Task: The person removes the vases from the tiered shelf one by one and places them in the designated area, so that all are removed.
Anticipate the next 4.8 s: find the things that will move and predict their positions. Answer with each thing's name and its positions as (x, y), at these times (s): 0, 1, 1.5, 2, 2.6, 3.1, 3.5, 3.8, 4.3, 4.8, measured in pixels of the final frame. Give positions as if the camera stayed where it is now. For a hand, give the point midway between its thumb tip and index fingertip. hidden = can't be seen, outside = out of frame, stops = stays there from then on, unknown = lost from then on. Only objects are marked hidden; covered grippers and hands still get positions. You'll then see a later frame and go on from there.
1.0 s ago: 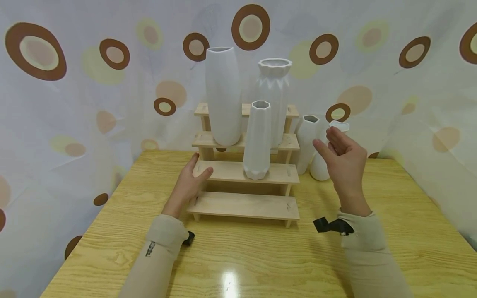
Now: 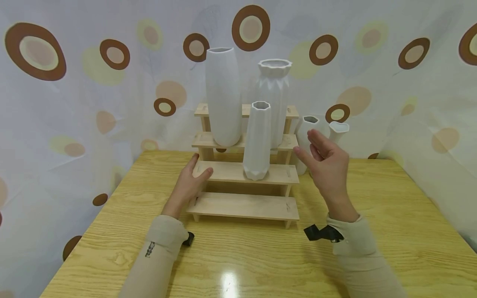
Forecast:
slender faceted white vase: (258, 142) (258, 142) (258, 142) (258, 142) (258, 142) (258, 142) (259, 142) (258, 143) (267, 137) (279, 130)
right hand: (306, 140) (284, 149) (277, 154) (273, 156) (265, 160) (265, 160) (265, 160) (266, 160) (272, 156) (282, 151)

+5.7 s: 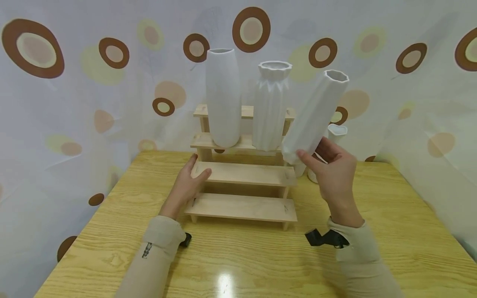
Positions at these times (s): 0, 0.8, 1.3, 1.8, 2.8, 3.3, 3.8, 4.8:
slender faceted white vase: (314, 118) (337, 116) (332, 123) (328, 130) (317, 141) (311, 147) (310, 151) (305, 156)
right hand: (308, 144) (328, 140) (327, 143) (323, 147) (317, 156) (312, 162) (311, 165) (306, 170)

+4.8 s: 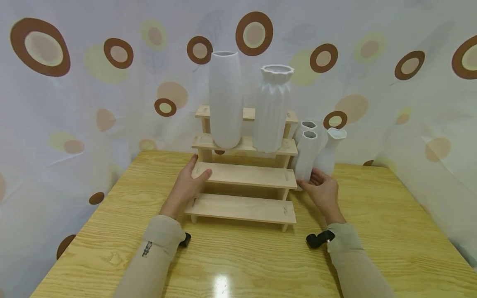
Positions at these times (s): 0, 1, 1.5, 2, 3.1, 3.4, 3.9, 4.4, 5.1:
right hand: (305, 173) (305, 176) (304, 176) (307, 172) (315, 164) (317, 161) (319, 156) (320, 151) (312, 149)

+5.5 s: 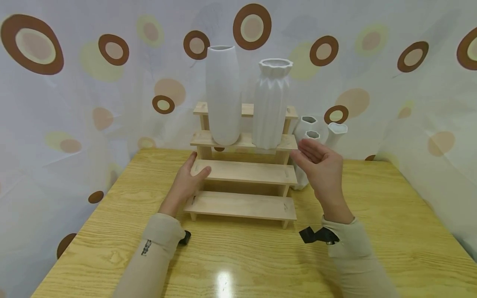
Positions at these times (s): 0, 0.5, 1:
right hand: (300, 147) (297, 146) (290, 141)

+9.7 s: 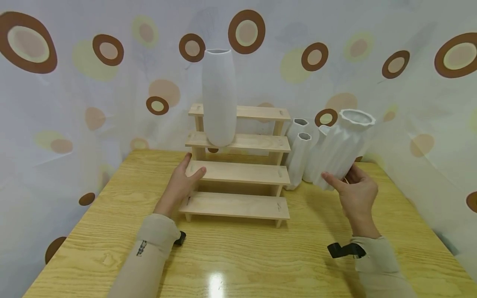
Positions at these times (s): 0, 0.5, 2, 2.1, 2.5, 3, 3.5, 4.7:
wide ribbed white vase with scalloped rim: (340, 151) (337, 153) (324, 165) (324, 166) stops
right hand: (334, 165) (332, 167) (323, 177) (322, 176) (321, 178) (320, 179) (319, 179) (328, 172)

